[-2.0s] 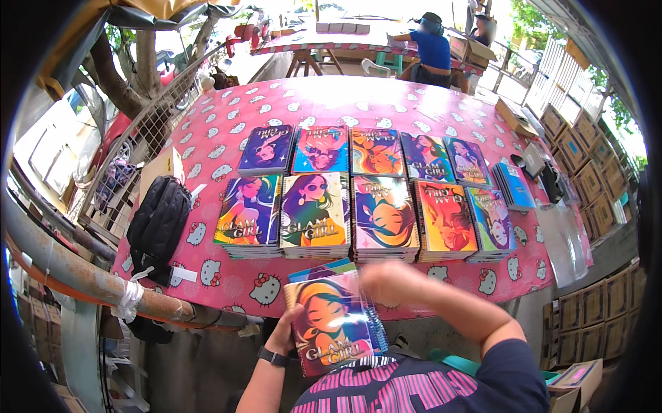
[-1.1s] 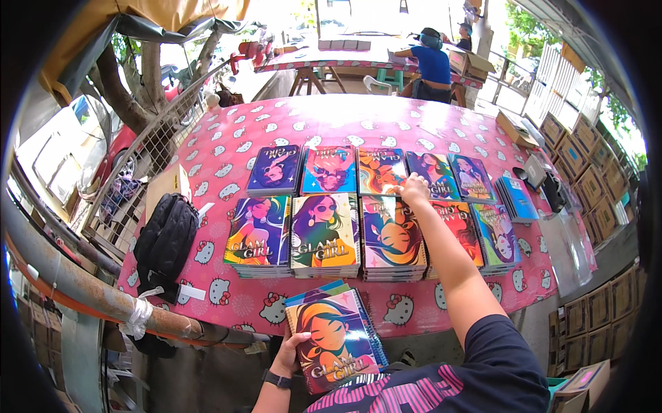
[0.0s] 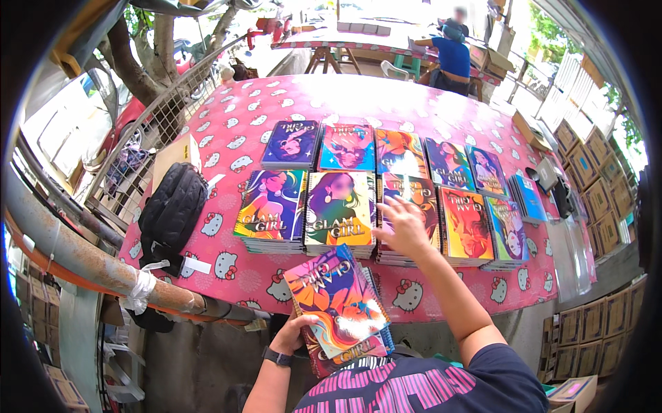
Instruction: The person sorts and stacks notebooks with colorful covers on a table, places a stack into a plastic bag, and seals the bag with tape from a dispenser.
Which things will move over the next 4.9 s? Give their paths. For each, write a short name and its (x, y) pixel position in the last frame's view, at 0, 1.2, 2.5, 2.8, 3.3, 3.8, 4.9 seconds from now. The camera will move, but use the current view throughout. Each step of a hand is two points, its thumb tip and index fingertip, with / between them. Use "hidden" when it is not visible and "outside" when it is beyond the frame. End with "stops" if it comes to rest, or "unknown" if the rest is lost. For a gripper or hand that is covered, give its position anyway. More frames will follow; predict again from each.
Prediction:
notebook with sunglasses girl cover: (339, 209) (339, 317) (327, 322) hidden hidden hidden hidden
pink and blue notebook: (346, 148) (343, 149) (343, 317) (343, 319) (348, 322) hidden hidden
rainbow notebook with earring girl cover: (271, 204) (271, 204) (271, 204) (271, 204) (271, 202) (333, 302) (314, 297)
dark purple Glam Girl notebook: (291, 142) (291, 142) (291, 142) (291, 142) (291, 142) (291, 142) (358, 315)
left hand: (313, 319)/(322, 308) (310, 316)/(319, 302) (315, 311)/(315, 291) (312, 311)/(311, 293) (322, 315)/(314, 294) (305, 317)/(321, 303) (303, 313)/(324, 305)
right hand: (370, 235)/(377, 209) (346, 172)/(353, 159) (381, 311)/(363, 292) (360, 313)/(336, 298) (276, 236)/(268, 227) (359, 328)/(336, 322) (370, 302)/(373, 277)

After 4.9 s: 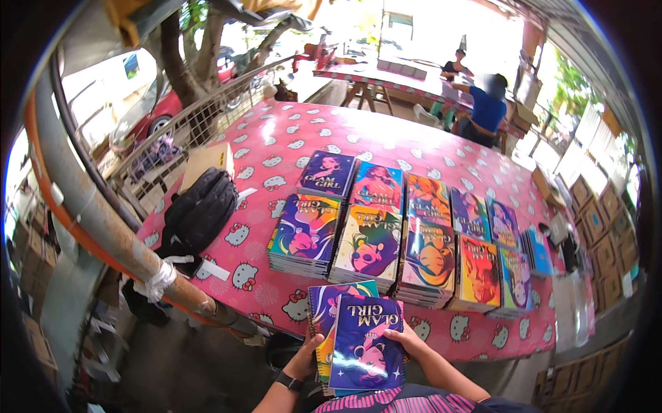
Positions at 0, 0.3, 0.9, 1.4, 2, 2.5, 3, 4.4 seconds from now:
stack of colorful spiral notebooks: (357, 341) (351, 351) (379, 345) (551, 311) (565, 246) (543, 240) (550, 238) (552, 239)
dark purple Glam Girl notebook: (368, 343) (360, 357) (385, 358) (559, 314) (563, 247) (542, 240) (551, 238) (556, 235)
green notebook with purple-haired girl: (516, 279) (516, 279) (516, 279) (516, 279) (516, 279) (516, 279) (516, 279) (445, 348)
left hand: (316, 334)/(335, 330) (318, 351)/(330, 346) (342, 332)/(348, 328) (532, 307)/(529, 311) (551, 228)/(553, 233) (529, 213)/(520, 213) (547, 209)/(535, 203) (444, 356)/(445, 345)
right hand: (382, 332)/(387, 310) (374, 343)/(378, 320) (420, 366)/(416, 314) (566, 319)/(554, 304) (574, 245)/(562, 246) (559, 236)/(552, 235) (544, 274)/(547, 246) (504, 250)/(507, 233)

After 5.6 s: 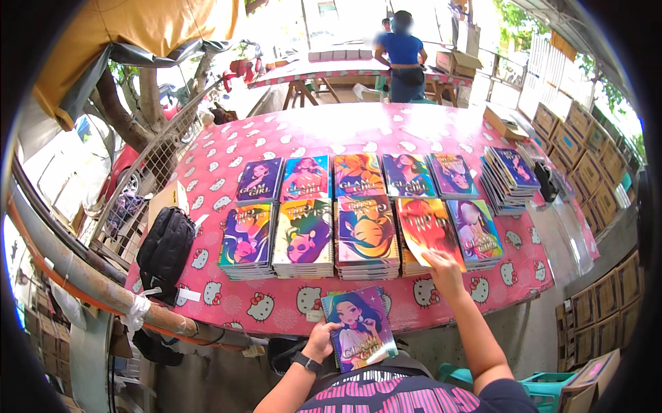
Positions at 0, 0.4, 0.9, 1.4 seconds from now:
red and yellow notebook: (428, 231) (345, 329) (334, 326) (336, 325)
left hand: (340, 323)/(343, 310) (336, 327)/(334, 316) (314, 326)/(316, 324) (316, 327)/(321, 322)
right hand: (427, 268)/(421, 253) (372, 260)/(373, 241) (384, 204)/(393, 181) (402, 186)/(402, 182)

